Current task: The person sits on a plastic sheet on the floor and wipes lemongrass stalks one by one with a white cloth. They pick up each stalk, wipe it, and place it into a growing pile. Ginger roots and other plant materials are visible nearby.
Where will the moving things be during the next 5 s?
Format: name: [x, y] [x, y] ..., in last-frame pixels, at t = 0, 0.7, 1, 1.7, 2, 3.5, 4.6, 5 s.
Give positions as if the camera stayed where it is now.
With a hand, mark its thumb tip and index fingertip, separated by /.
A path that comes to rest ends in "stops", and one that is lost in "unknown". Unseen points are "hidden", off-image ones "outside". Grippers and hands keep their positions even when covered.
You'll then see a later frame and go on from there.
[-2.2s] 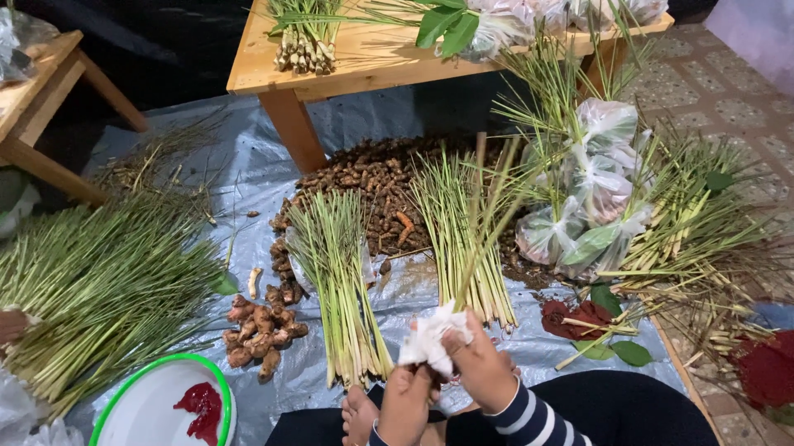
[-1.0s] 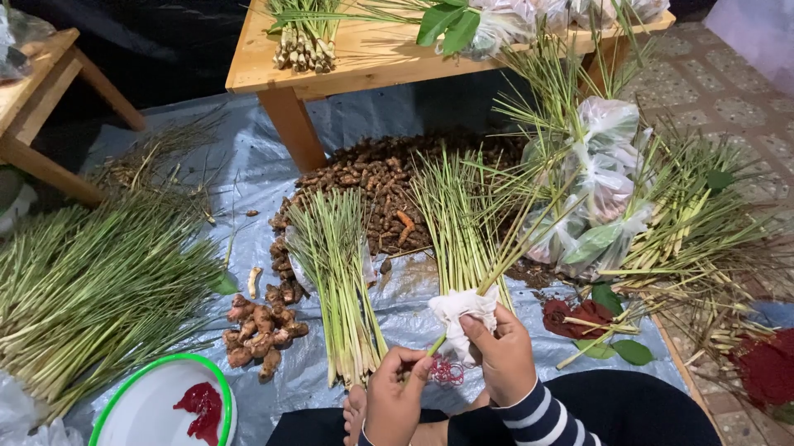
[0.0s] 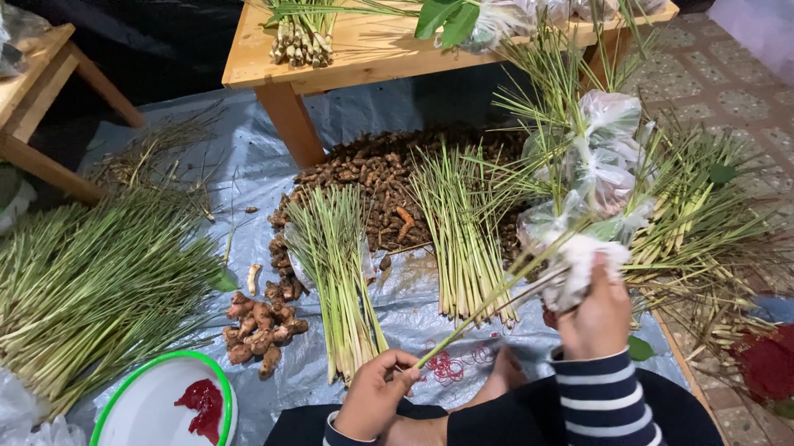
white cloth: [578, 266] [423, 340] [466, 309] [466, 323] [471, 322] [453, 328] [521, 301] [584, 271]
lemongrass stalk: [484, 305] [438, 295] [472, 291] [460, 305] [460, 307] [467, 303] [476, 318] [472, 324]
left hand: [419, 368]/[422, 370] [414, 365]/[413, 348] [427, 359]/[426, 349] [427, 364]/[429, 358] [423, 368]/[427, 360] [427, 364]/[427, 359] [421, 376]/[419, 375] [417, 374]/[416, 375]
right hand: [602, 258]/[582, 253] [425, 348]/[422, 344] [460, 315]/[469, 320] [459, 322]/[462, 310] [466, 320]/[467, 314] [451, 330]/[448, 326] [523, 302]/[497, 313] [611, 259]/[570, 252]

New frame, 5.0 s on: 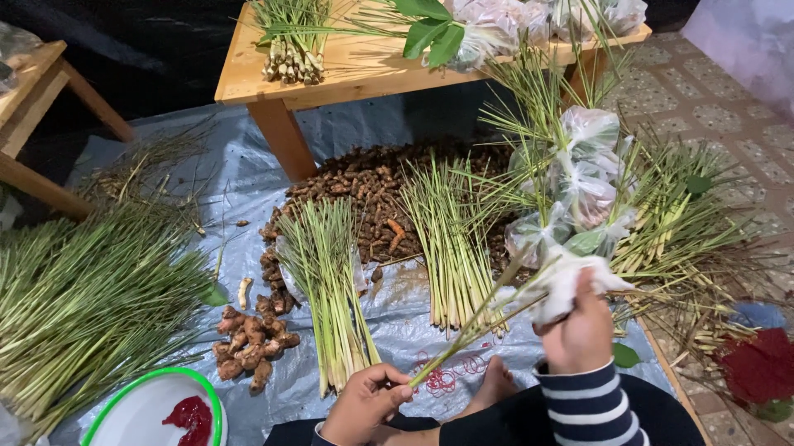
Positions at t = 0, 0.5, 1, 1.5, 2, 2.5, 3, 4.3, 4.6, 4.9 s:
white cloth: [571, 281] [498, 312] [449, 343] [489, 328] [518, 315] [571, 292] [466, 325] [517, 312] [577, 289] [518, 299]
lemongrass stalk: [464, 334] [434, 300] [456, 330] [466, 333] [459, 331] [465, 333] [432, 320] [464, 336] [428, 329] [422, 321]
left hand: [411, 385]/[410, 386] [404, 366]/[402, 359] [416, 375]/[418, 372] [421, 380]/[419, 376] [401, 381]/[401, 373] [406, 381]/[406, 376] [404, 373]/[399, 362] [407, 383]/[408, 374] [379, 378]/[378, 370] [391, 372]/[388, 362]
right hand: [596, 269]/[557, 263] [515, 307]/[493, 288] [437, 354]/[444, 339] [474, 338]/[478, 365] [516, 319]/[487, 343] [598, 285]/[570, 279] [491, 320]/[468, 298] [517, 307]/[508, 351] [611, 281]/[579, 262] [557, 296]/[518, 267]

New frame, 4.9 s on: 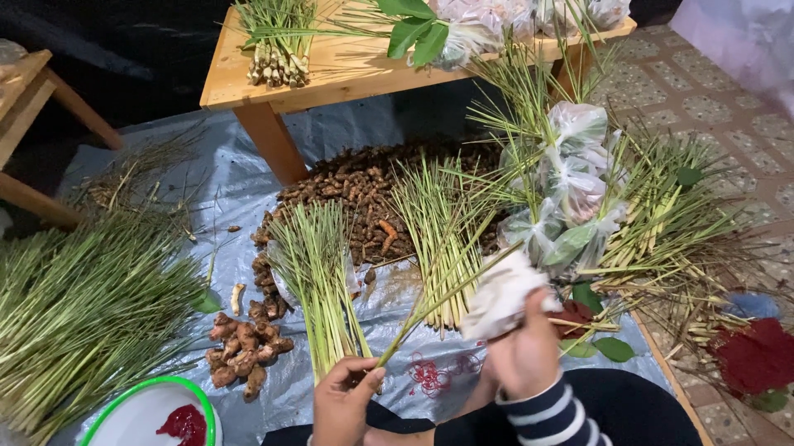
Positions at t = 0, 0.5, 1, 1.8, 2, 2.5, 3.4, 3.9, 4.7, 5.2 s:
white cloth: [506, 295] [492, 311] [526, 299] [571, 279] [440, 323] [439, 358] [510, 238] [369, 377] [400, 263] [362, 326]
lemongrass stalk: [413, 320] [452, 332] [458, 336] [365, 300] [389, 308] [454, 314] [395, 293] [384, 287] [412, 295] [234, 268]
left hand: [382, 372]/[380, 363] [401, 380]/[400, 373] [399, 385]/[400, 375] [374, 363]/[365, 341] [391, 369]/[376, 366] [437, 433]/[428, 414] [407, 414]/[416, 403] [379, 413]/[386, 414] [407, 409]/[415, 396] [328, 350]/[344, 333]
right hand: [545, 290]/[507, 262] [494, 304]/[476, 315] [533, 287]/[528, 321] [621, 273]/[584, 244] [451, 354]/[448, 318] [446, 339]/[433, 361] [544, 234]/[518, 211] [373, 347]/[373, 372] [414, 232]/[395, 251] [360, 333]/[350, 344]

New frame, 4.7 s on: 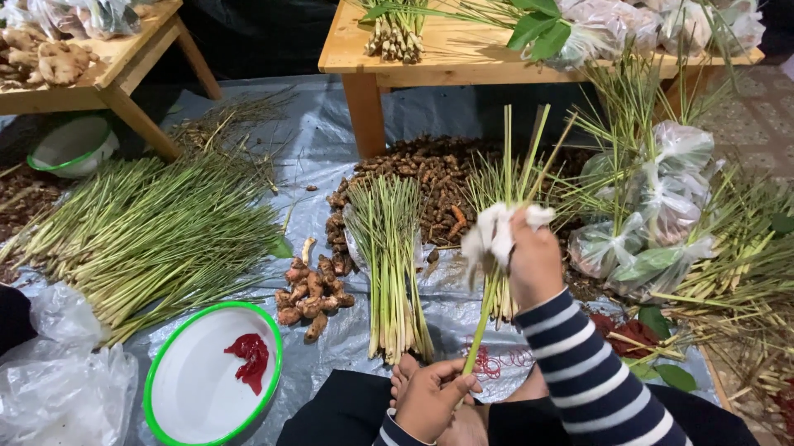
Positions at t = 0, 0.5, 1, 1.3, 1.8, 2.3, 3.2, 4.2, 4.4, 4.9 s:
white cloth: [499, 235] [451, 287] [413, 314] [407, 334] [392, 325] [488, 307] [568, 283] [624, 277] [614, 280] [604, 280]
lemongrass stalk: [494, 273] [346, 209] [323, 238] [320, 249] [323, 239] [368, 244] [385, 257] hidden hidden hidden
lemongrass stalk: hidden hidden hidden hidden hidden hidden hidden [513, 251] [521, 245] [486, 276]
left hand: [474, 374]/[480, 366] [416, 301]/[430, 290] [376, 277]/[369, 263] [360, 278]/[364, 272] [359, 280]/[361, 274] [372, 280]/[376, 274] [380, 288]/[386, 281] [524, 300]/[515, 301] [535, 290]/[531, 294] [498, 346]/[495, 338]
right hand: [521, 209]/[495, 224] [451, 291]/[435, 301] [399, 315]/[411, 330] [409, 297]/[400, 320] [387, 319]/[394, 345] [503, 282]/[481, 296] [587, 265]/[558, 253] [646, 270]/[651, 304] [637, 269]/[647, 301] [633, 264]/[603, 258]

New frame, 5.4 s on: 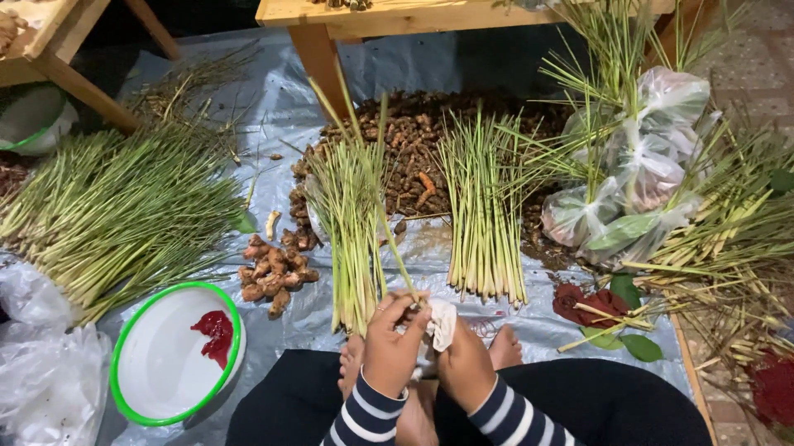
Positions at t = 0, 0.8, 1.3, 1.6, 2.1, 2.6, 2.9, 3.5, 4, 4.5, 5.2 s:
white cloth: [440, 326] [447, 333] [415, 360] [419, 352] [421, 369] [419, 373] [417, 346] [426, 328] [463, 294] [479, 287] [505, 277]
lemongrass stalk: [391, 242] [316, 267] [357, 265] [384, 257] [347, 259] [347, 264] [385, 262] [397, 267] [467, 270] [474, 285] [482, 298]
left hand: [428, 311]/[427, 292] [351, 294]/[354, 285] [382, 299]/[387, 292] [410, 308]/[413, 300] [374, 292]/[378, 284] [368, 294]/[373, 284] [406, 310]/[413, 297] [410, 304]/[414, 295] [457, 347]/[452, 359] [457, 345]/[453, 334] [454, 368]/[453, 363]
right hand: [441, 336]/[431, 315] [452, 320]/[454, 343] [407, 350]/[403, 360] [411, 337]/[435, 352] [409, 358]/[455, 369] [409, 364]/[450, 376] [413, 329]/[419, 340] [409, 337]/[411, 302] [450, 299]/[455, 300] [467, 290]/[468, 289] [492, 280]/[491, 286]

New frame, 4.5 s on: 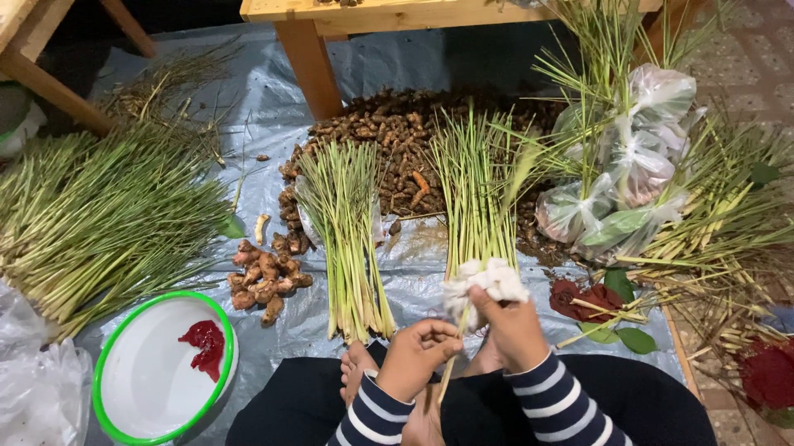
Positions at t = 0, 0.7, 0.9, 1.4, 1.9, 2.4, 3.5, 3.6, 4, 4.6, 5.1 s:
white cloth: [484, 287] [509, 277] [483, 292] [504, 285] [509, 304] [517, 305] [513, 300] [509, 298] [516, 301] [523, 304] [601, 278]
lemongrass stalk: [478, 285] [488, 298] [465, 301] [454, 292] [470, 309] [471, 308] [446, 293] [448, 295] [455, 307] [461, 311] [443, 297]
left hand: [463, 347]/[458, 335] [462, 370]/[461, 366] [457, 341]/[462, 337] [440, 329]/[433, 325] [450, 341]/[442, 342] [439, 343]/[426, 343] [422, 323]/[417, 324] [424, 324]/[417, 325] [432, 332]/[425, 333] [435, 333]/[424, 336] [418, 325]/[411, 327]
right hand: [472, 291]/[472, 289] [497, 280]/[495, 286] [464, 302]/[465, 291] [499, 294]/[490, 262] [492, 311]/[478, 304] [485, 316]/[485, 304] [504, 315]/[505, 291] [494, 306]/[497, 307] [497, 306]/[502, 290] [501, 315]/[511, 290] [617, 263]/[605, 260]

